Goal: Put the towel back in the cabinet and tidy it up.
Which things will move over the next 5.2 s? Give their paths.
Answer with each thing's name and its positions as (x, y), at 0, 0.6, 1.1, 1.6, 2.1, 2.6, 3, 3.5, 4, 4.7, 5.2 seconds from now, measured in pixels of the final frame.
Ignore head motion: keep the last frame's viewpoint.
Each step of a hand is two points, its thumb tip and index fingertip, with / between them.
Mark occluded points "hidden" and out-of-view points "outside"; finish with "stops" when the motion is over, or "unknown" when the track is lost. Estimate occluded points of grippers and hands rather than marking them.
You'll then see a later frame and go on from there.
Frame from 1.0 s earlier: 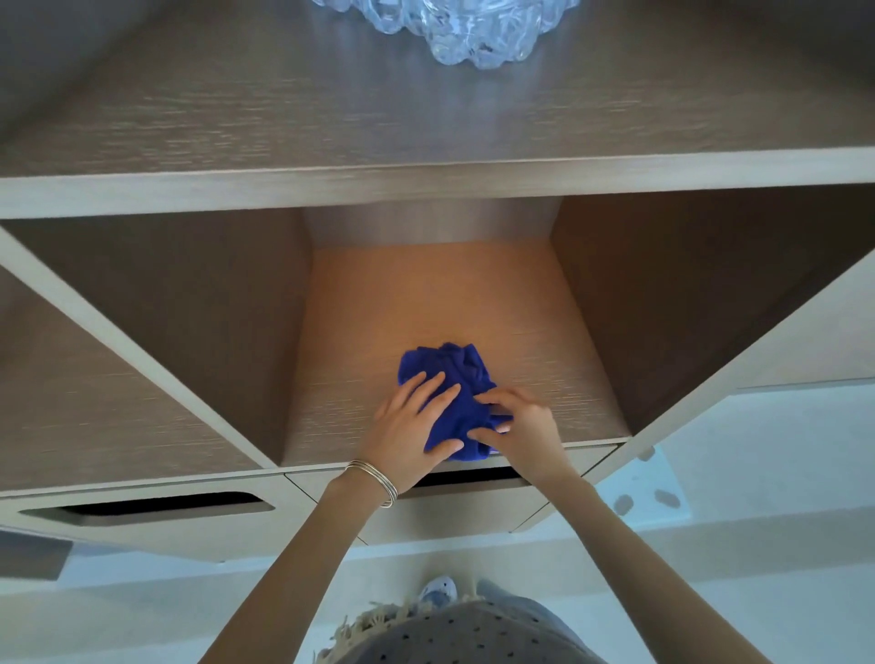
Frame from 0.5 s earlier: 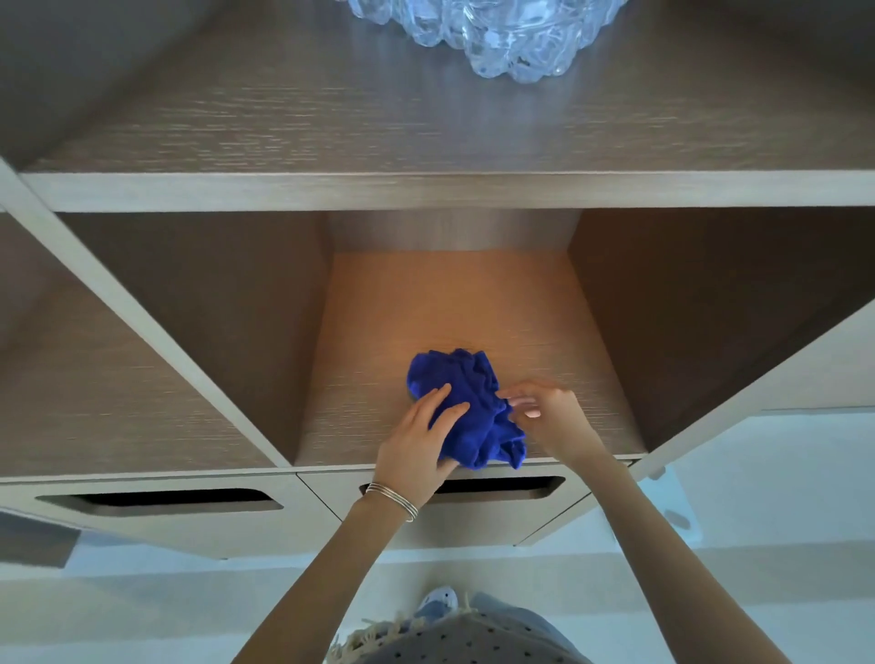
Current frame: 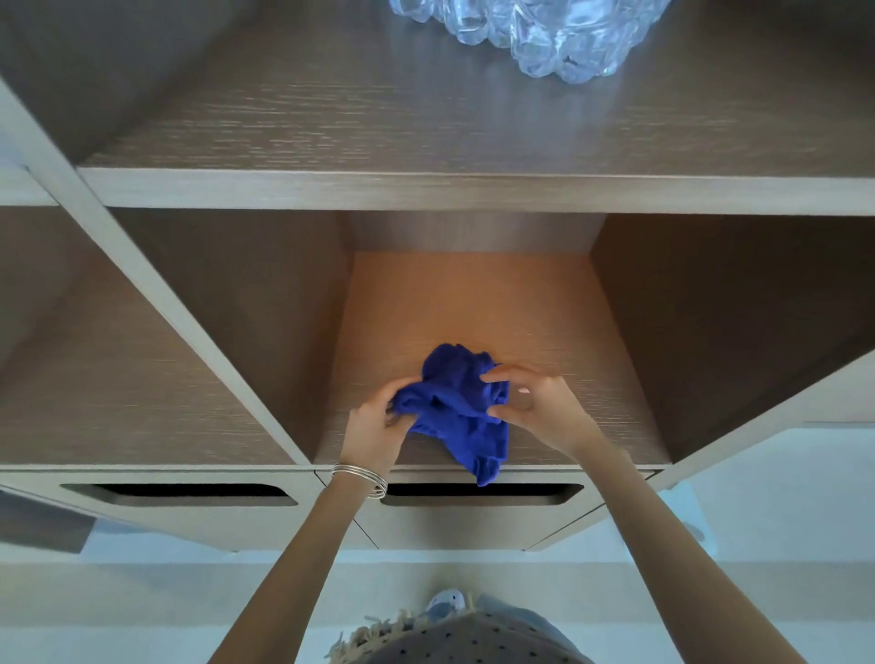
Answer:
blue towel: (457, 408) (466, 414) (468, 413) (491, 413) (491, 401) (489, 402) (486, 405) (490, 403) (505, 397) (547, 343) (556, 294)
left hand: (405, 415)/(417, 384) (413, 435)/(444, 402) (428, 471)/(441, 425) (457, 365)/(462, 344) (468, 426)/(466, 411) (451, 417)/(449, 413) (468, 406)/(475, 367) (453, 458)/(462, 372) (472, 420)/(481, 385) (516, 379)/(535, 350) (530, 328)/(539, 301)
right hand: (492, 411)/(483, 381) (496, 405)/(491, 394) (489, 472)/(480, 445) (541, 363)/(533, 351) (532, 424)/(528, 408) (539, 421)/(540, 416) (502, 400)/(492, 376) (505, 417)/(518, 367) (519, 431)/(520, 391) (571, 374)/(560, 348) (566, 325)/(571, 300)

